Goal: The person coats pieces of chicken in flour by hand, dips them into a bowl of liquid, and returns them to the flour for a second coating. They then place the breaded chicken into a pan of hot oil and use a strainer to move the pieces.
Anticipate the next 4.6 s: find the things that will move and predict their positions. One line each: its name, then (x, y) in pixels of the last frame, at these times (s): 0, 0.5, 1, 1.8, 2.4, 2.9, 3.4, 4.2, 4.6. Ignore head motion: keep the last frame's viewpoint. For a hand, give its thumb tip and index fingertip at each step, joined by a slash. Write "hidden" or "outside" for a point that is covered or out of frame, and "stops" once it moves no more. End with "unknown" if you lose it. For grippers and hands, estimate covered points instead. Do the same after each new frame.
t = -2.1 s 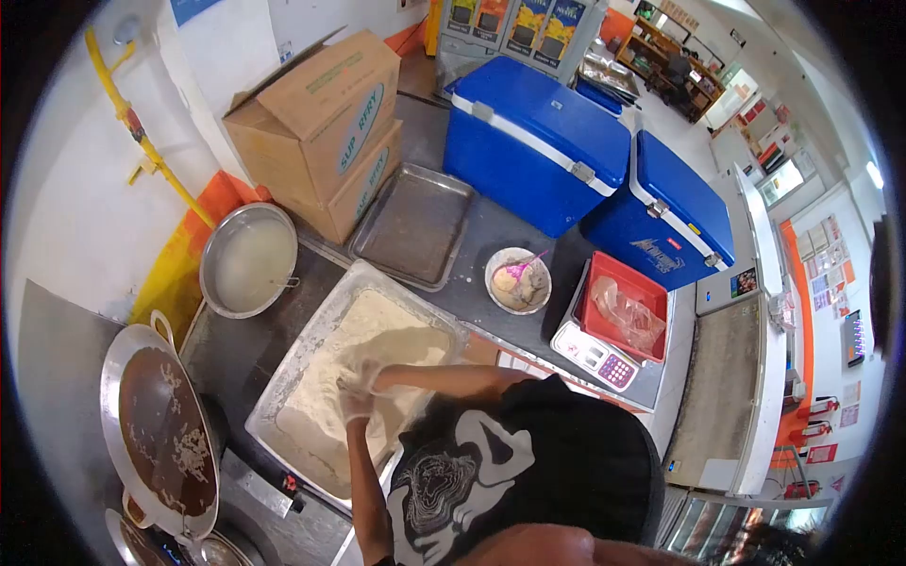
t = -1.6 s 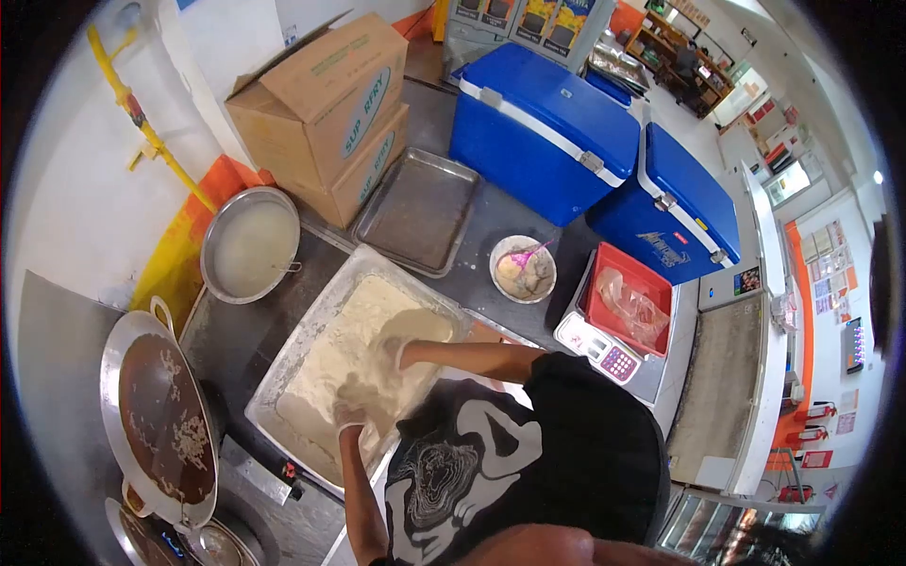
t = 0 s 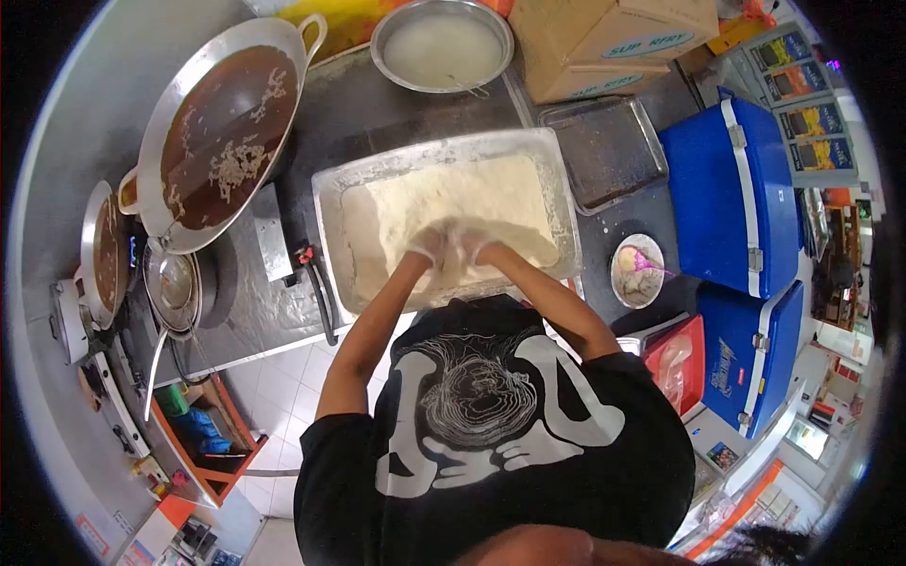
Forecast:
left hand: (446, 248)/(442, 230) (456, 233)/(457, 223) (454, 236)/(446, 208) (444, 251)/(436, 233) (435, 230)/(427, 227) (436, 251)/(429, 238) (434, 237)/(428, 236) (432, 264)/(427, 251) (453, 254)/(447, 232)
right hand: (459, 255)/(452, 236) (461, 241)/(459, 230) (458, 234)/(447, 209) (451, 250)/(444, 222) (447, 230)/(448, 226) (454, 241)/(455, 229) (458, 242)/(459, 231) (466, 245)/(469, 226) (450, 240)/(445, 216)

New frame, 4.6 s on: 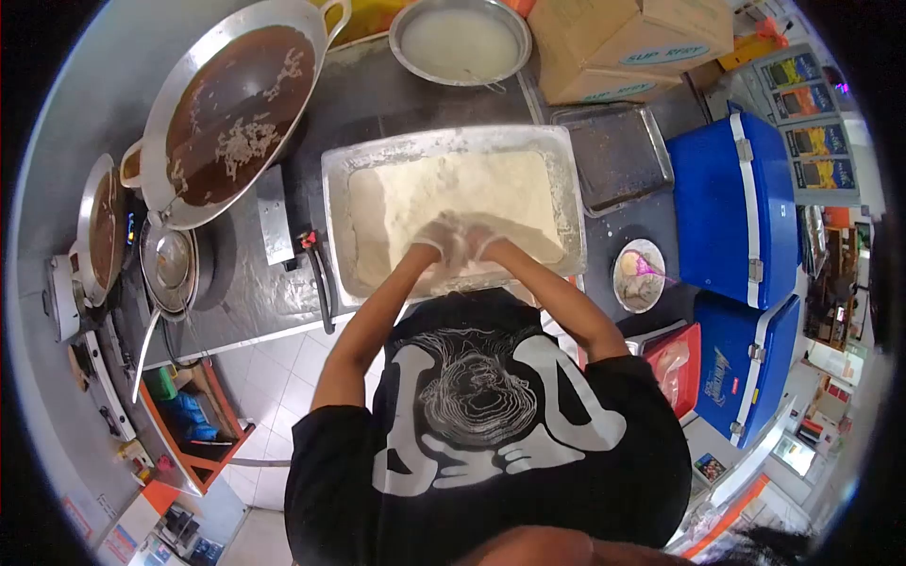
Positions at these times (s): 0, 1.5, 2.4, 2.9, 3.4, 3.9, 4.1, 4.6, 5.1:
flour-coated chicken pieces: (454, 238) hidden hidden hidden hidden (440, 225) (436, 201) (444, 204) (453, 206)
left hand: (461, 246)/(456, 224) (425, 208)/(418, 204) (436, 240)/(439, 233) (421, 190)/(415, 183) (449, 231)/(445, 223) (440, 221)/(431, 217) (427, 204)/(420, 201) (445, 242)/(442, 234) (441, 239)/(445, 224)
right hand: (457, 233)/(454, 209) (468, 201)/(474, 197) (489, 244)/(489, 235) (467, 191)/(466, 179) (463, 225)/(461, 216) (443, 231)/(440, 213) (448, 217)/(449, 209) (461, 233)/(456, 218) (458, 225)/(456, 206)

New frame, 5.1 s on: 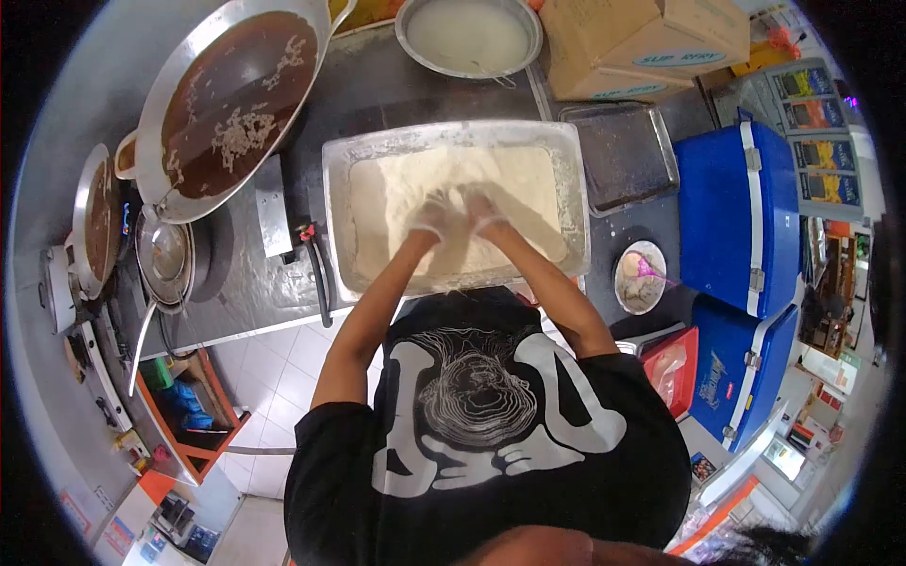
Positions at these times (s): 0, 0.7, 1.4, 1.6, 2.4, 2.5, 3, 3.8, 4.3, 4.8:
flour-coated chicken pieces: (456, 201) (452, 209) (447, 216) (451, 234) (451, 233) (448, 225) hidden hidden hidden (451, 229)
left hand: (443, 234)/(447, 218) (454, 237)/(454, 227) (452, 229)/(444, 208) (452, 240)/(450, 211) (453, 242)/(457, 216) (449, 236)/(448, 210) (434, 200)/(432, 187) (449, 231)/(444, 218) (442, 220)/(443, 207) (456, 218)/(451, 201)
right hand: (460, 220)/(459, 200) (471, 238)/(479, 223) (456, 231)/(451, 214) (455, 234)/(451, 221) (455, 249)/(456, 237) (448, 238)/(447, 223) (456, 188)/(457, 188) (460, 229)/(457, 209) (454, 216)/(456, 206) (451, 232)/(441, 212)

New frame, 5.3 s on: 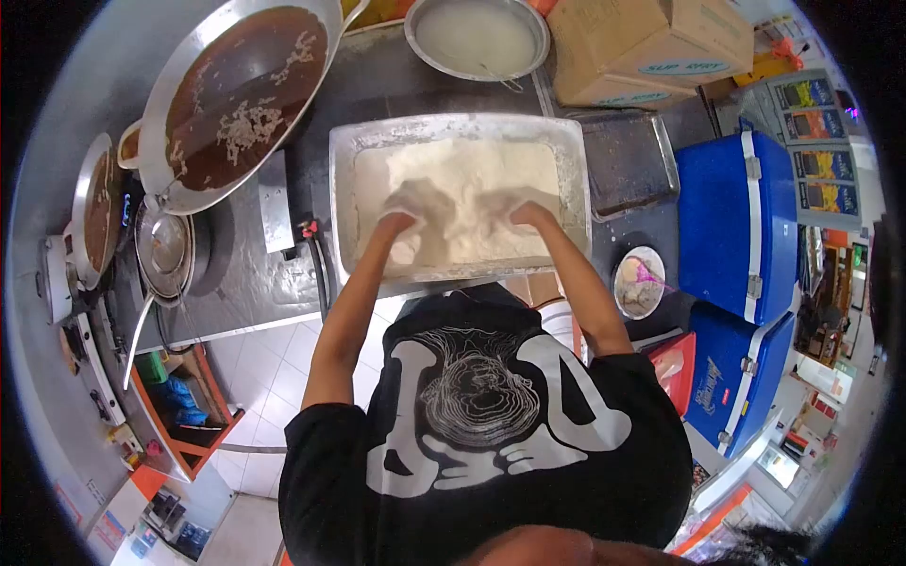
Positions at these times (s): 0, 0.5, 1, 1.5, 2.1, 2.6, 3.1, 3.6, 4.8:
left hand: (439, 223)/(442, 208) (460, 238)/(457, 218) (447, 203)/(444, 187) (461, 221)/(456, 210) (437, 202)/(439, 185) (463, 230)/(459, 219) (457, 230)/(459, 212) (448, 212)/(437, 208) (446, 226)/(439, 224)
right hand: (488, 219)/(477, 209) (467, 232)/(470, 227) (467, 195)/(467, 187) (460, 233)/(457, 215) (473, 195)/(472, 191) (466, 229)/(465, 208) (471, 229)/(459, 205) (468, 212)/(469, 210) (467, 225)/(472, 221)

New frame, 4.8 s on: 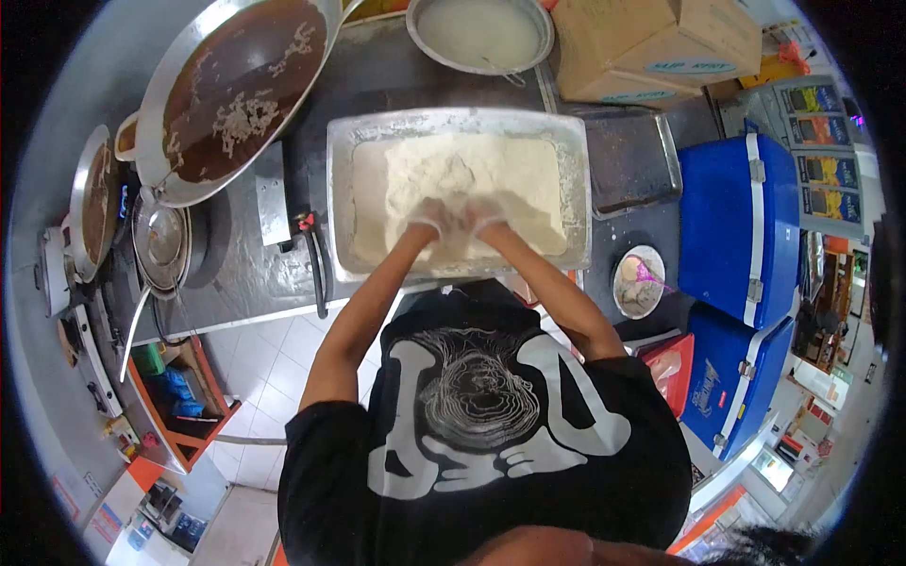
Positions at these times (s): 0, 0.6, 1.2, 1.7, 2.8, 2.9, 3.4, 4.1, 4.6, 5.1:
flour-coated chicken pieces: (456, 215) hidden hidden hidden hidden hidden (437, 207) (436, 208) (435, 209) hidden
left hand: (445, 221)/(438, 218) (433, 212)/(421, 205) (433, 216)/(428, 214) (429, 207)/(424, 205) (422, 226)/(414, 218) (427, 230)/(419, 222) (432, 207)/(420, 208) (433, 216)/(426, 211) (438, 208)/(426, 209) (440, 233)/(440, 220)
right hand: (466, 220)/(471, 216) (462, 208)/(461, 199) (461, 204)/(465, 202) (466, 204)/(466, 197) (494, 220)/(493, 205) (493, 227)/(493, 212) (439, 210)/(434, 201) (459, 220)/(459, 212) (444, 200)/(448, 193) (465, 228)/(463, 219)

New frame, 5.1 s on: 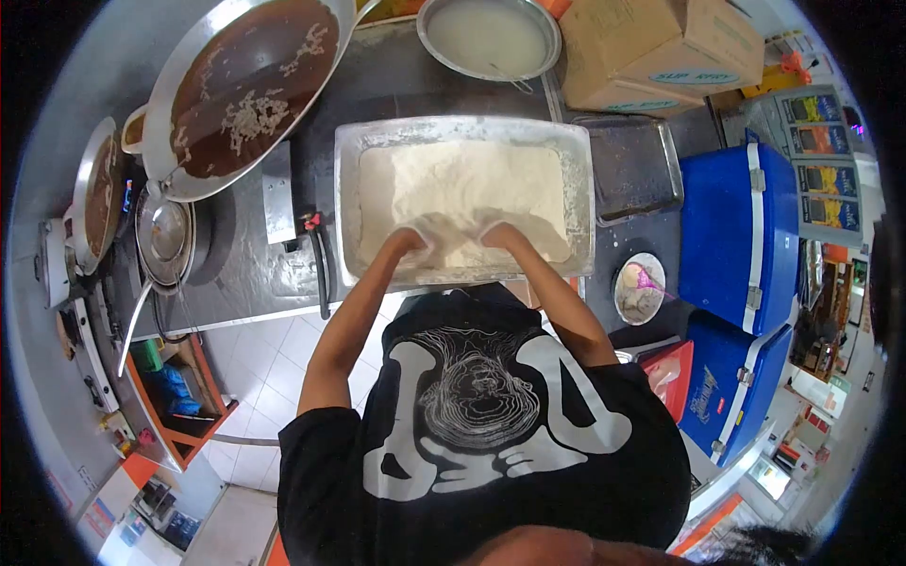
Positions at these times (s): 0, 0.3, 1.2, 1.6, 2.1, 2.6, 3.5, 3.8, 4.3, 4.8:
flour-coated chicken pieces: hidden hidden (483, 211) (462, 216) (427, 216) (423, 224) (520, 204) (520, 209) (535, 202) (373, 209)
left hand: (445, 237)/(445, 224) (449, 229)/(449, 216) (432, 202)/(428, 201) (404, 195)/(402, 187) (392, 205)/(397, 204) (408, 227)/(405, 225) (434, 233)/(424, 226) (463, 220)/(446, 215) (480, 247)/(458, 242) (220, 359)/(221, 353)
right hand: (469, 233)/(467, 224) (483, 227)/(482, 220) (469, 218)/(477, 201) (449, 222)/(450, 215) (428, 228)/(429, 225) (432, 231)/(434, 219) (508, 206)/(519, 194) (513, 216)/(521, 200) (523, 207)/(530, 191) (367, 212)/(366, 194)

